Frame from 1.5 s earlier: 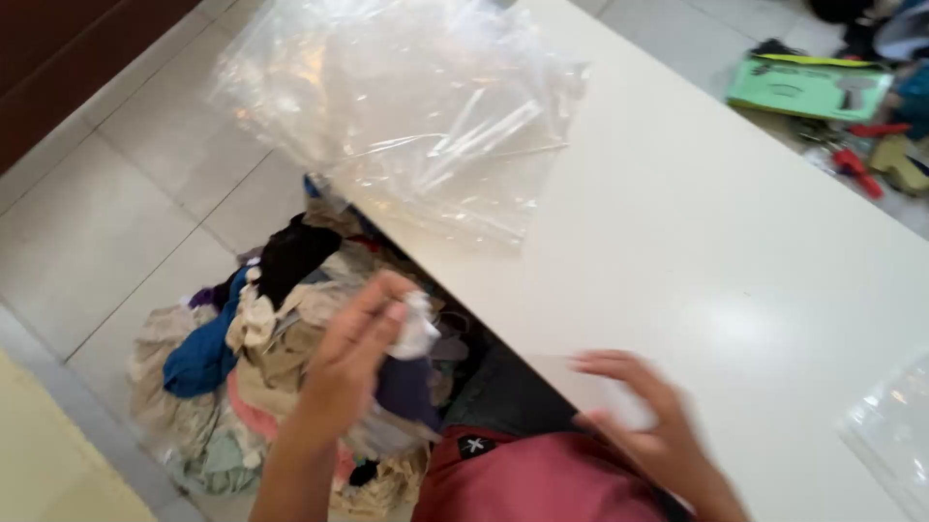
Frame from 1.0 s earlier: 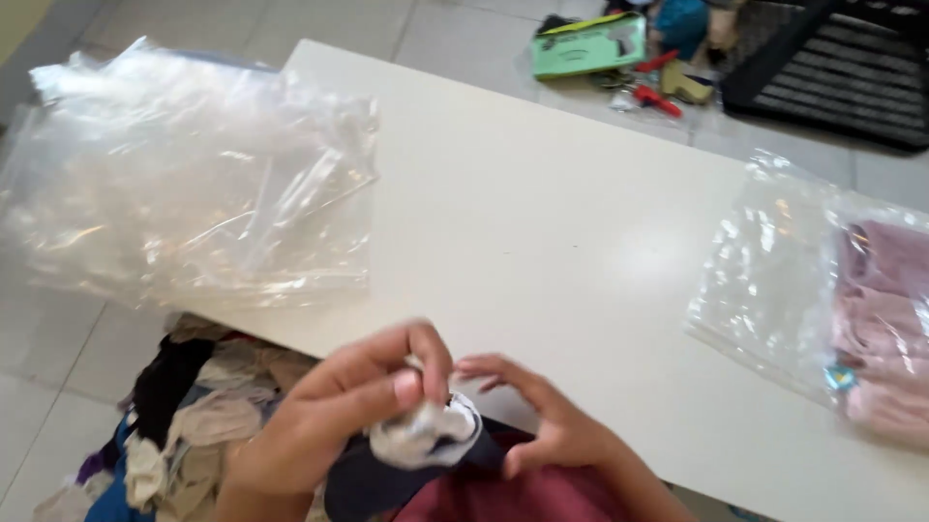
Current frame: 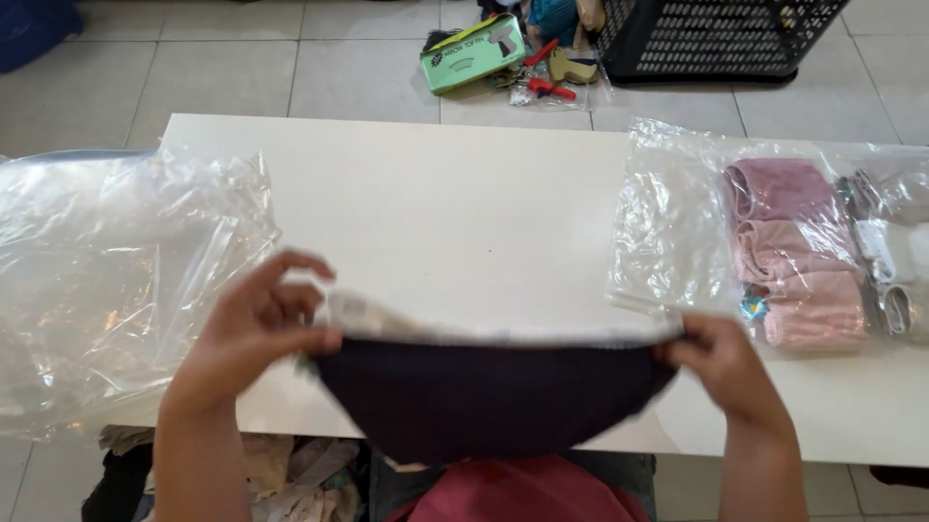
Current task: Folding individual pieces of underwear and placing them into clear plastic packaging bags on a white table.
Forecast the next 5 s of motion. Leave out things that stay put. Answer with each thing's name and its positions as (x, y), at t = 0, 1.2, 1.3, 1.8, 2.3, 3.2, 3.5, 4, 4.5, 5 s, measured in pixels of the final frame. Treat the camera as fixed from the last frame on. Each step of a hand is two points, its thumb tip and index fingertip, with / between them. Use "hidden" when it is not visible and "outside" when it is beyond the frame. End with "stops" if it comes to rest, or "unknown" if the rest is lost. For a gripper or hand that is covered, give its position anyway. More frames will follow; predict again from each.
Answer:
navy and white patterned underwear: (491, 391) (473, 274) (479, 217) (480, 250) (486, 274) (490, 287) (487, 290) (481, 308) (483, 308) (494, 315)
left hand: (338, 344)/(333, 288) (356, 205)/(353, 198) (343, 165)/(342, 153) (384, 354)/(386, 342) (380, 356)/(383, 355) (465, 358)/(484, 315) (465, 362)/(479, 317) (374, 333)/(349, 291) (427, 330)/(418, 284) (489, 346)/(481, 338)
right hand: (669, 355)/(653, 343) (603, 199)/(608, 204) (635, 161)/(630, 153) (618, 316)/(597, 302) (604, 330)/(593, 332) (529, 342)/(509, 292) (500, 230)/(490, 211) (499, 264)/(498, 263) (501, 320)/(502, 324) (516, 329)/(520, 317)

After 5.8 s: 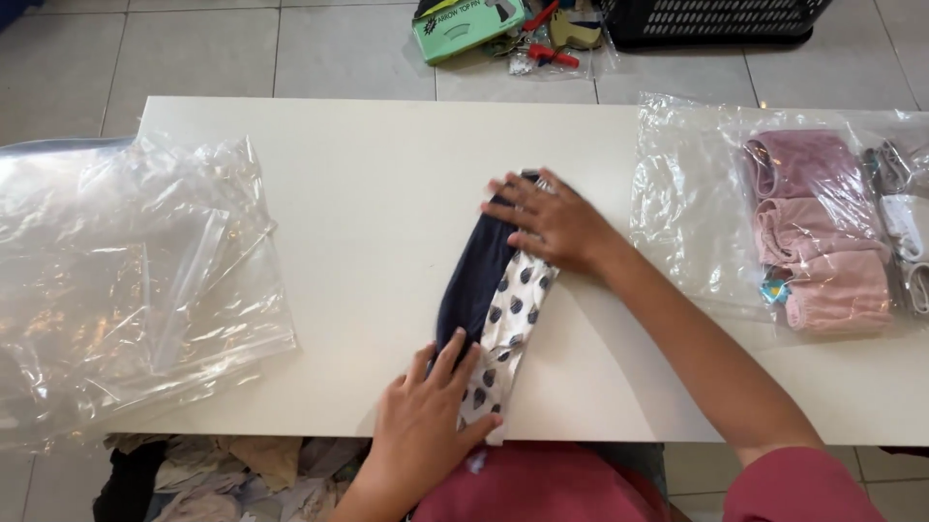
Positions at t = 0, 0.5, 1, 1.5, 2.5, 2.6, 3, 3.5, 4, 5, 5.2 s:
navy and white patterned underwear: (493, 304) (506, 301) (524, 325) (523, 294) (523, 285) (521, 289) (523, 308) (523, 302) stops
left hand: (499, 417)/(477, 344) (459, 371)/(475, 352) (473, 409)/(509, 352) (486, 351)/(438, 279) (542, 388)/(524, 319) (548, 395)/(522, 323) (483, 326)/(469, 318) (490, 330)/(490, 312) (564, 387)/(551, 336) (534, 362)/(551, 318) (558, 371)/(550, 317)
right hand: (504, 238)/(480, 205) (538, 299)/(524, 255) (553, 439)/(548, 429) (551, 342)/(556, 318) (528, 391)/(529, 328) (533, 392)/(531, 331) (567, 325)/(581, 315) (567, 310)/(574, 308) (543, 302)/(538, 301) (594, 312)/(599, 315) (609, 318)/(595, 301)

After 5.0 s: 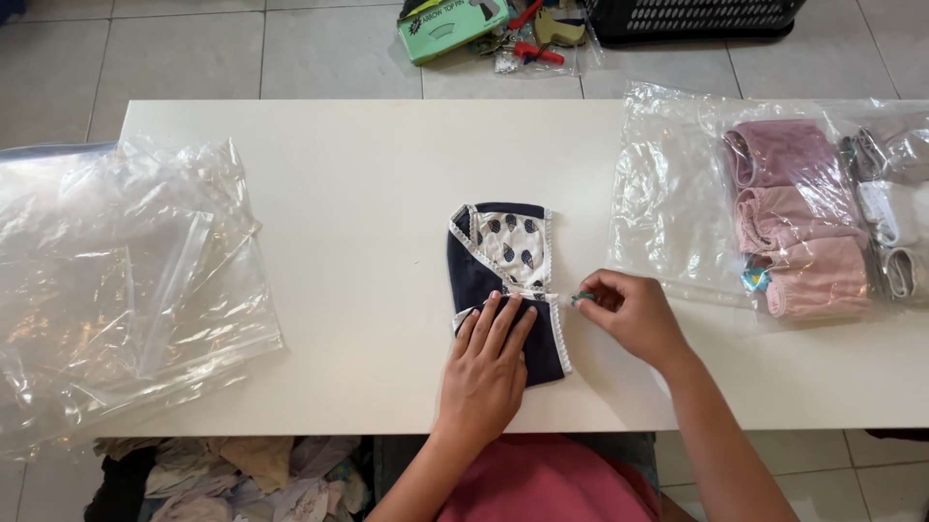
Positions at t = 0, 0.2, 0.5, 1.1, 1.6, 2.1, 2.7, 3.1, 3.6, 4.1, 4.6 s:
navy and white patterned underwear: (505, 290) (505, 289) (503, 290) (502, 335) (507, 343) (504, 330) (544, 354) (546, 355) (549, 366) (558, 366) (546, 368)
left hand: (519, 354)/(535, 309) (543, 362)/(534, 309) (543, 361)/(539, 311) (437, 336)/(420, 285) (464, 350)/(427, 301) (563, 374)/(564, 334) (500, 340)/(477, 296) (511, 320)/(503, 305) (520, 335)/(510, 317) (574, 378)/(569, 320) (534, 349)/(506, 292)
right hand: (578, 304)/(583, 306) (593, 309)/(580, 293) (532, 226)/(523, 197) (542, 354)/(521, 338) (554, 384)/(519, 353) (609, 350)/(592, 341) (575, 328)/(579, 282) (568, 310)/(562, 293) (562, 322)/(563, 307) (573, 316)/(572, 294) (569, 327)/(565, 315)

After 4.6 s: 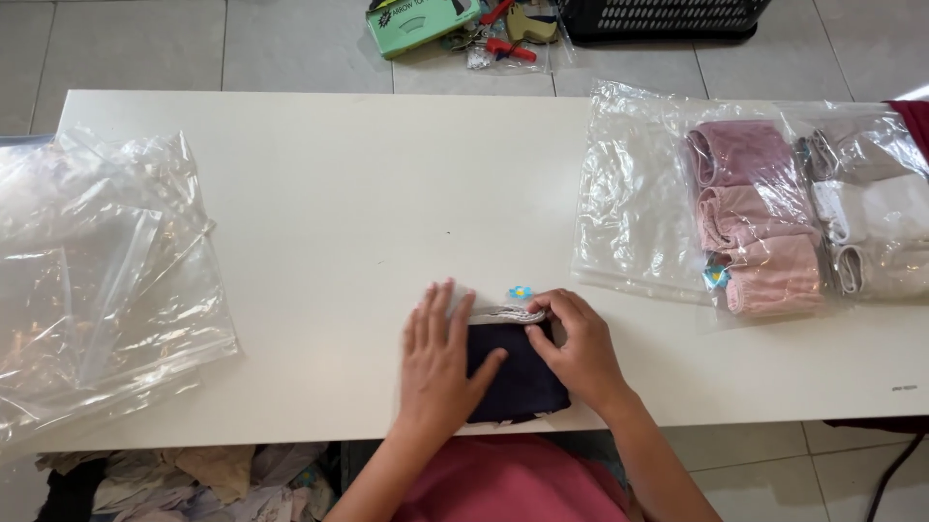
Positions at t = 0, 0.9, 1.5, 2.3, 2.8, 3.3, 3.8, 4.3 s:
navy and white patterned underwear: (514, 368) (501, 354) (525, 191) stops
pale pink patterned underwear: hidden hidden hidden outside outside (329, 446) (389, 417) (437, 428)
left hand: (500, 350)/(471, 293) (456, 330)/(451, 304) (408, 355)/(392, 325) outside outside (296, 451)/(301, 393) (383, 417)/(375, 429) (421, 419)/(425, 410)
right hand: (535, 327)/(531, 315) (511, 330)/(506, 295) (490, 213)/(496, 162) (434, 328)/(410, 288) (421, 332)/(401, 309) (362, 427)/(366, 417) (398, 392)/(401, 384) (439, 384)/(430, 384)

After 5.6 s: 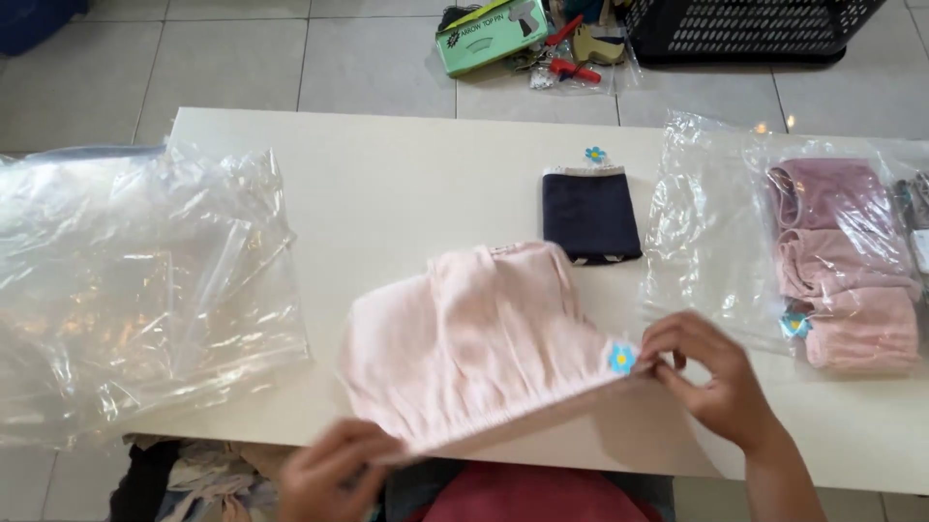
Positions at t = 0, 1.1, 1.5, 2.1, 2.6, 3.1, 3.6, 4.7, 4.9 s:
navy and white patterned underwear: (591, 215) (591, 215) (577, 213) (604, 200) stops
pale pink patterned underwear: (472, 345) (477, 349) (482, 347) (472, 338) (479, 343) (496, 329) (482, 324) (486, 318) (479, 327)
left hand: (393, 449)/(402, 449) (448, 259)/(419, 231) (444, 270)/(431, 260) (416, 226)/(412, 198) (477, 220)/(475, 212) (517, 204)/(499, 182) (427, 218)/(423, 219) (419, 227)/(425, 203) (420, 226)/(431, 199)
right hand: (650, 362)/(645, 369) (519, 218)/(513, 190) (556, 230)/(565, 184) (552, 299)/(548, 292) (576, 322)/(587, 326) (623, 290)/(635, 283) (630, 350)/(643, 367) (505, 208)/(500, 196) (460, 223)/(450, 199)

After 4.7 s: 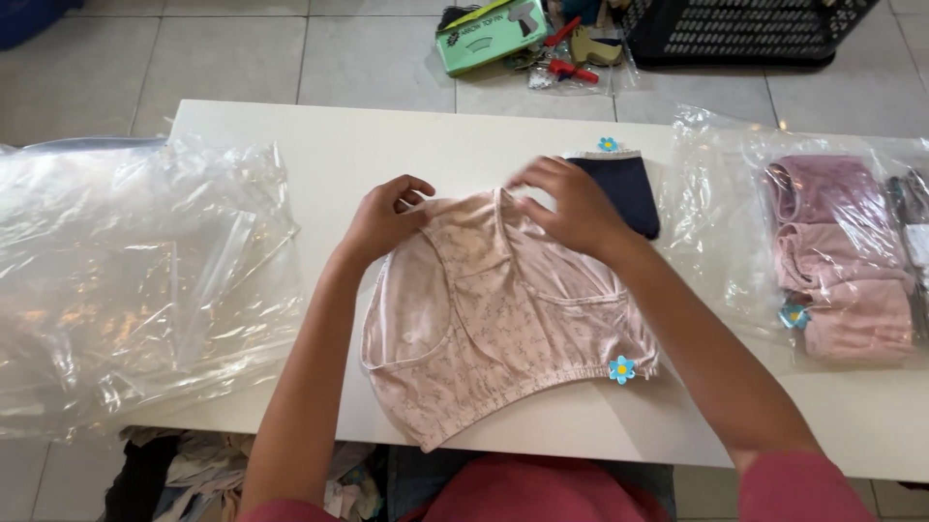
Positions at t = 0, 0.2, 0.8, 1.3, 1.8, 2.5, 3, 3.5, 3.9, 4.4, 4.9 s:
pale pink patterned underwear: (493, 312) (486, 322) (496, 305) (497, 334) (507, 337) (486, 338) (480, 324) (492, 313) (493, 298) (491, 285) (491, 269)
left hand: (426, 221)/(432, 198) (428, 221)/(439, 194) (432, 213)/(435, 203) (467, 345)/(470, 355) (485, 357)/(504, 324) (461, 411)/(466, 392) (459, 436)/(451, 422) (500, 383)/(501, 330) (448, 404)/(471, 402) (442, 378)/(448, 383) (434, 329)/(421, 304)
right hand: (514, 203)/(509, 191) (468, 218)/(457, 194) (501, 194)/(494, 189) (556, 318)/(554, 312) (576, 349)/(595, 307) (455, 201)/(452, 193) (446, 184)/(437, 186) (448, 210)/(439, 164) (575, 421)/(542, 379) (560, 336)/(556, 338) (547, 296)/(548, 250)

